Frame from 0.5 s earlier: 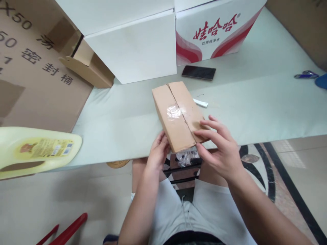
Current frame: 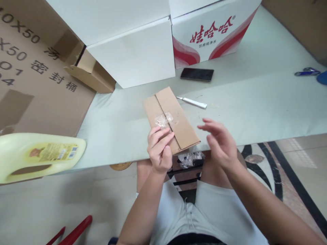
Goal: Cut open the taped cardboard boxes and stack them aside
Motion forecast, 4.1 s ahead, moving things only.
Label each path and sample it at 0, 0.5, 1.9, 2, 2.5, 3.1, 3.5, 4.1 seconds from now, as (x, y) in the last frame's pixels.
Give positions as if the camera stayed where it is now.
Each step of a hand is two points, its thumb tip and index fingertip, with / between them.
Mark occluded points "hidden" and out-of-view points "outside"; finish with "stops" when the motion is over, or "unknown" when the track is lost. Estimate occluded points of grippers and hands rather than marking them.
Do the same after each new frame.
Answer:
white utility knife: (193, 102) (190, 104) (220, 86) (217, 85) (224, 68) (213, 90) (230, 88) (219, 92)
right hand: (203, 135)/(197, 126) (193, 115)/(190, 111) (226, 90)/(227, 96) (223, 90)/(224, 94) (224, 90)/(219, 94) (217, 92)/(219, 96) (224, 93)/(225, 95) (219, 109)/(227, 104)

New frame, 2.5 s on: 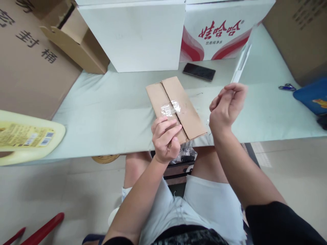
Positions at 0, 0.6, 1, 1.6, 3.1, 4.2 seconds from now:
white utility knife: (241, 65) (222, 88) (234, 89) (240, 86) (187, 127) (242, 144)
right hand: (234, 88)/(229, 92) (224, 90)/(225, 94) (226, 94)/(227, 95) (231, 105)/(239, 100) (188, 135)/(182, 134) (236, 154)/(233, 141)

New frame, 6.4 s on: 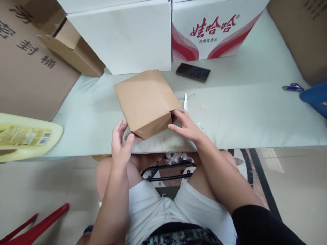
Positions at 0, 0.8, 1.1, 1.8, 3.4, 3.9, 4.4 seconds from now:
small brown cardboard box: (147, 103) (153, 105) (153, 99) (151, 104) (141, 152) (143, 148) (145, 145)
left hand: (132, 135)/(121, 122) (125, 129)/(129, 123) (130, 128)/(127, 119) (132, 125)/(126, 117) unknown
right hand: (166, 125)/(165, 111) (161, 126)/(169, 112) (170, 119)/(177, 111) (167, 133)/(163, 121) (170, 130)/(165, 116) unknown

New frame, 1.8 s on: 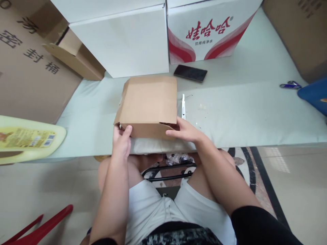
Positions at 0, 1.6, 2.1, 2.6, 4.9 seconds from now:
small brown cardboard box: (148, 105) (141, 153) (144, 150) (147, 147) (248, 48)

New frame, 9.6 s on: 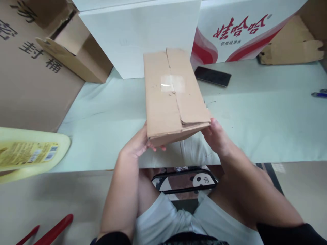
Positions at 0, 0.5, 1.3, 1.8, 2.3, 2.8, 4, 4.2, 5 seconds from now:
small brown cardboard box: (174, 95) (174, 109) (175, 110) (180, 116) (177, 116) stops
white utility knife: hidden hidden (205, 109) (246, 91) (223, 114) (208, 129) (206, 132) (204, 132) (209, 139)
left hand: (157, 121)/(163, 128) (149, 127)/(147, 108) (164, 137)/(168, 116) (173, 145)/(176, 126) (176, 145)/(178, 123) (175, 144)/(180, 121) (175, 143)/(179, 121) stops
right hand: (210, 122)/(186, 101) (195, 120)/(187, 106) (206, 118)/(207, 113) (227, 120)/(237, 88) unknown

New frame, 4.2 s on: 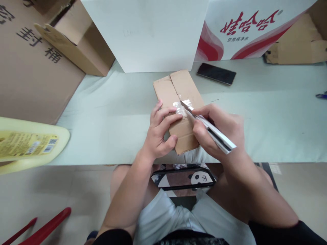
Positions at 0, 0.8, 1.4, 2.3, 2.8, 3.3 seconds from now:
small brown cardboard box: (180, 111) (181, 111) (185, 111) (184, 111) (194, 107) (190, 124)
white utility knife: (208, 128) (214, 135) (275, 114) hidden hidden hidden
left hand: (178, 137)/(183, 117) (177, 136)/(183, 117) (176, 134)/(182, 117) (175, 133)/(180, 116) (150, 123)/(130, 99) (139, 135)/(147, 119)
right hand: (197, 123)/(193, 120) (203, 128)/(198, 128) (256, 109)/(249, 104) (191, 142)/(190, 111) (231, 102)/(220, 100) (241, 93)/(216, 96)

